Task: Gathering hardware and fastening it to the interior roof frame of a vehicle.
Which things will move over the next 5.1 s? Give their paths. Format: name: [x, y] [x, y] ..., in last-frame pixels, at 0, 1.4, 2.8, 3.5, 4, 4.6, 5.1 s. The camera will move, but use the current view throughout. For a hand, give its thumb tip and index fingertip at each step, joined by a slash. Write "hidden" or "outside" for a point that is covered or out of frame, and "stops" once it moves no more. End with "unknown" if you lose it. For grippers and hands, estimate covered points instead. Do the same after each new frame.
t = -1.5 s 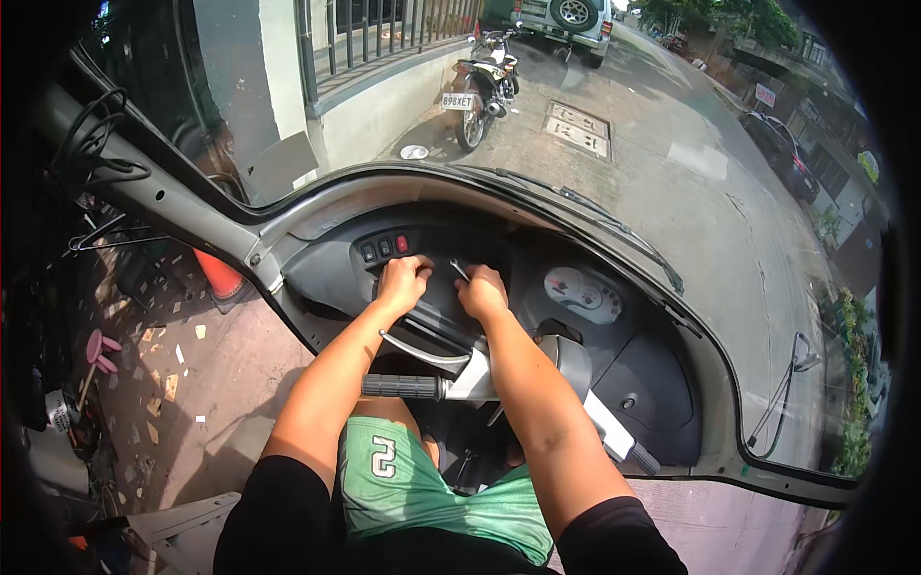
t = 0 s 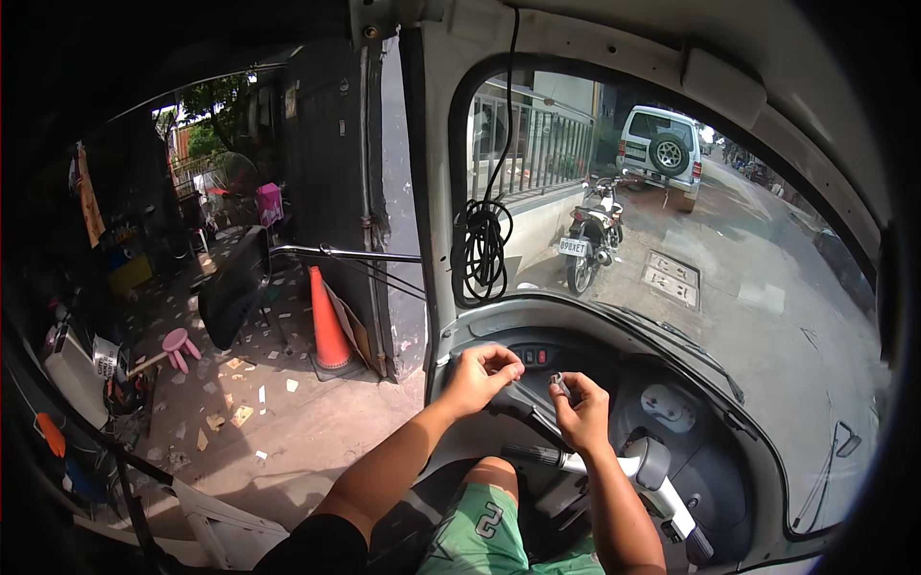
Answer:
small silver wrench: [561, 385] outside [387, 13] [386, 41] [389, 35] [368, 23] [415, 8]
left hand: [517, 365]/[517, 364] outside [449, 12]/outside [446, 20]/[471, 25] [430, 23]/[455, 17] [417, 14]/[449, 15] outside
right hand: [556, 385]/[558, 380] outside outside [412, 3]/[433, 5] outside outside outside

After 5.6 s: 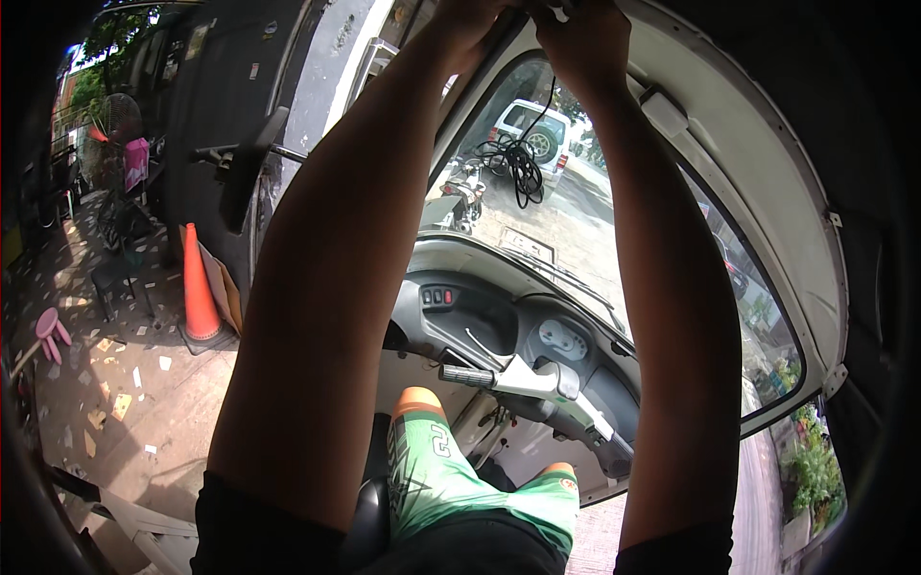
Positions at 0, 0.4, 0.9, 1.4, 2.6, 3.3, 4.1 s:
small silver wrench: [558, 11] [562, 7] [560, 5] [592, 7] hidden hidden outside
left hand: outside outside [528, 1]/outside [540, 1]/outside outside outside outside
right hand: outside [544, 2]/outside [532, 6]/outside [562, 23]/[573, 6] [531, 6]/outside [547, 2]/outside outside

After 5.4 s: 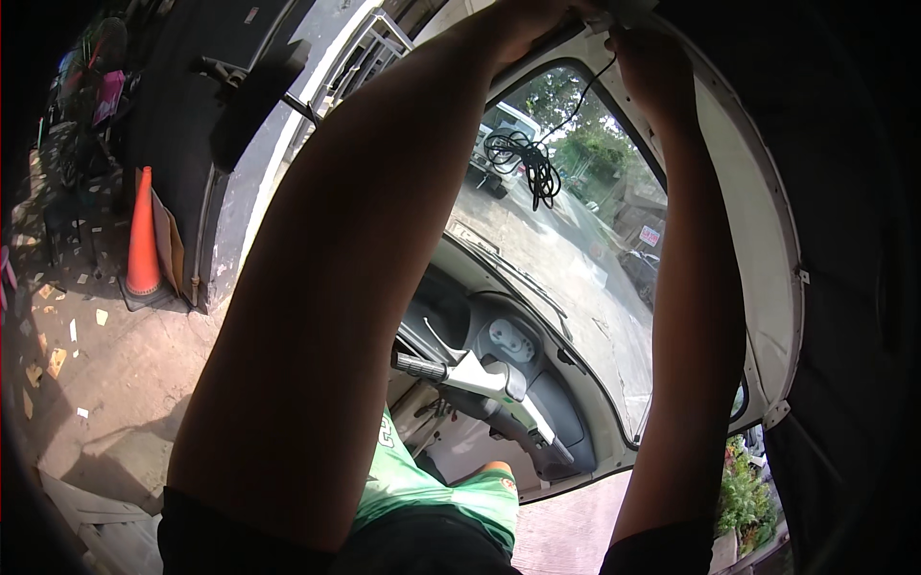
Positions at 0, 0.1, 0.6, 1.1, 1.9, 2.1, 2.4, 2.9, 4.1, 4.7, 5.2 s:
small silver wrench: [614, 27] [617, 29] [602, 19] [581, 34] [594, 32] [582, 29] [619, 22] [574, 30] [581, 28] [577, 27] [631, 39]
left hand: [591, 1]/[596, 7] [595, 0]/[599, 4] [594, 1]/outside [599, 8]/[601, 7] [595, 2]/outside [594, 10]/[593, 3] [596, 7]/outside outside outside [305, 443]/[289, 412] [329, 468]/[315, 465]
right hand: [620, 43]/[616, 39] [624, 42]/[621, 37] [631, 36]/[631, 41] [581, 36]/[568, 46] [571, 34]/[571, 37] [574, 36]/[563, 36] [621, 37]/[629, 47] [559, 45]/[540, 42] [558, 48]/[547, 40] [555, 41]/[532, 39] [638, 62]/[624, 65]

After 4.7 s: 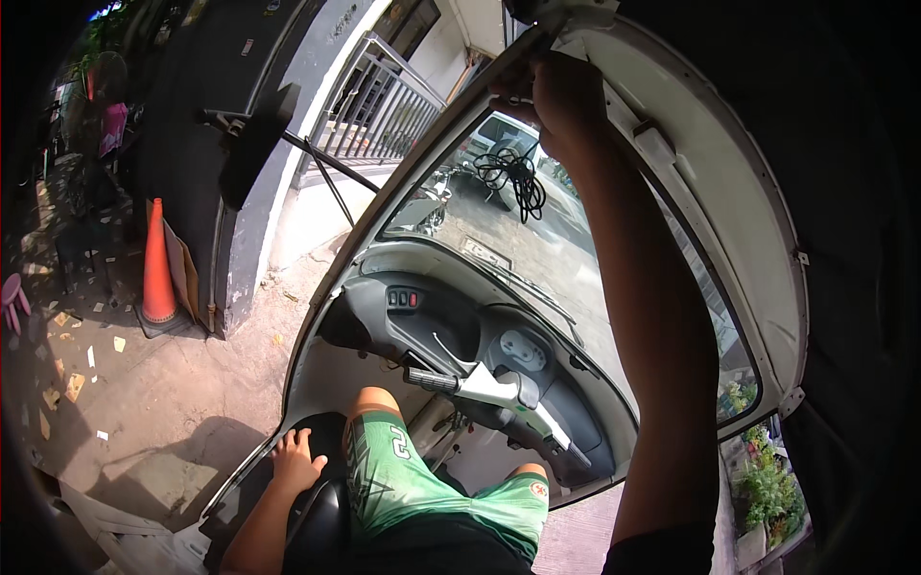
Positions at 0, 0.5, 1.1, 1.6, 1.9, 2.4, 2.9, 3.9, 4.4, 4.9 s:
small silver wrench: [550, 42] [602, 46] [634, 36] [615, 51] [583, 45] [544, 39] [603, 36] [608, 34] [551, 42] [600, 46]
left hand: [324, 459]/[308, 430] [348, 483]/[335, 481] [345, 481]/[333, 481] stops
right hand: [529, 58]/[508, 59] [611, 68]/[598, 73] [641, 39]/[646, 54] [627, 64]/[626, 68] [577, 64]/[571, 67] [520, 51]/[509, 59] [614, 37]/[614, 46] [620, 47]/[624, 50] [537, 37]/[506, 46] [611, 60]/[607, 64]

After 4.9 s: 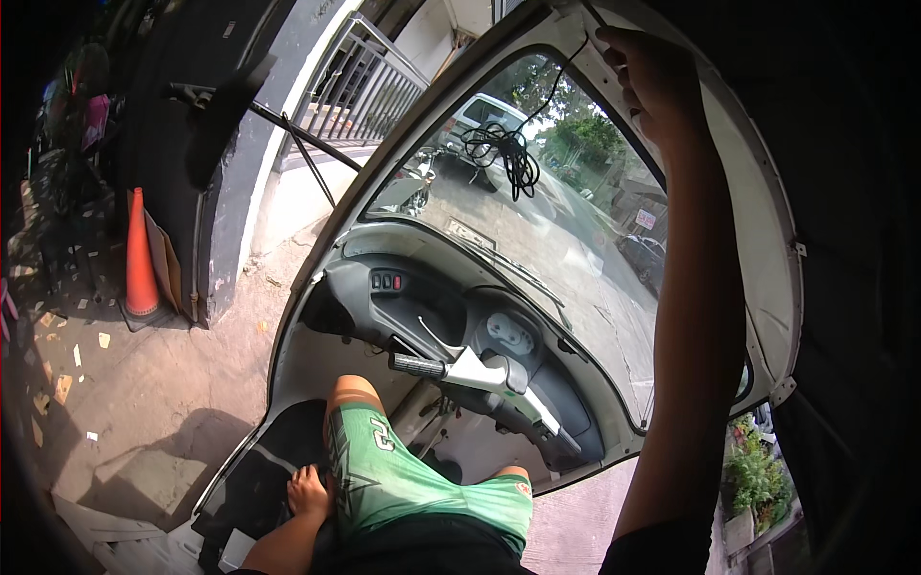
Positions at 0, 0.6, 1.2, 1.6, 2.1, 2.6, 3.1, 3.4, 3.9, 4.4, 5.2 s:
small silver wrench: [596, 19] hidden hidden hidden hidden [597, 10] [569, 15] [554, 13] [619, 5] [631, 4] [600, 25]
right hand: [608, 33]/[602, 38] [499, 0]/[471, 7] [621, 27]/[621, 39] [554, 24]/[529, 30] [579, 40]/[559, 46] [602, 20]/[612, 24] [558, 24]/[543, 30] [541, 29]/[510, 26] [619, 18]/[628, 10] outside [602, 42]/[608, 52]

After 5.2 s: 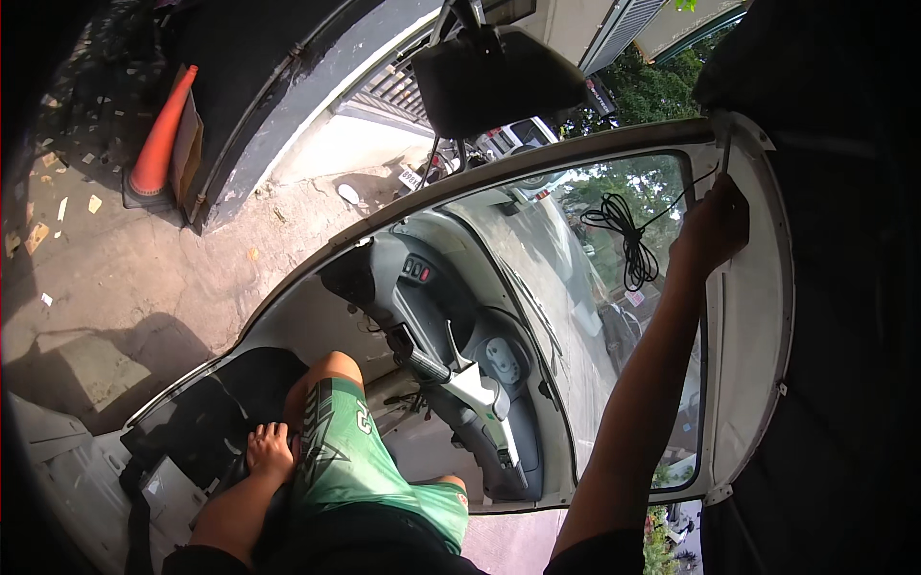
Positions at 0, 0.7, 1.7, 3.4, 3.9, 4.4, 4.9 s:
small silver wrench: [725, 158] [744, 161] [744, 161] [740, 158] [744, 150] [699, 171] [617, 210]
left hand: [292, 441]/[283, 431] [298, 438]/[282, 428] [290, 436]/[280, 429] [291, 435]/[277, 429] [291, 434]/[276, 427] [290, 433]/[275, 426] [264, 424]/[261, 416]
right hand: [721, 173]/[717, 179] [748, 170]/[749, 172] [748, 179]/[745, 174] [744, 174]/[751, 168] [748, 168]/[751, 162] [730, 156]/[721, 160] [591, 256]/[589, 244]

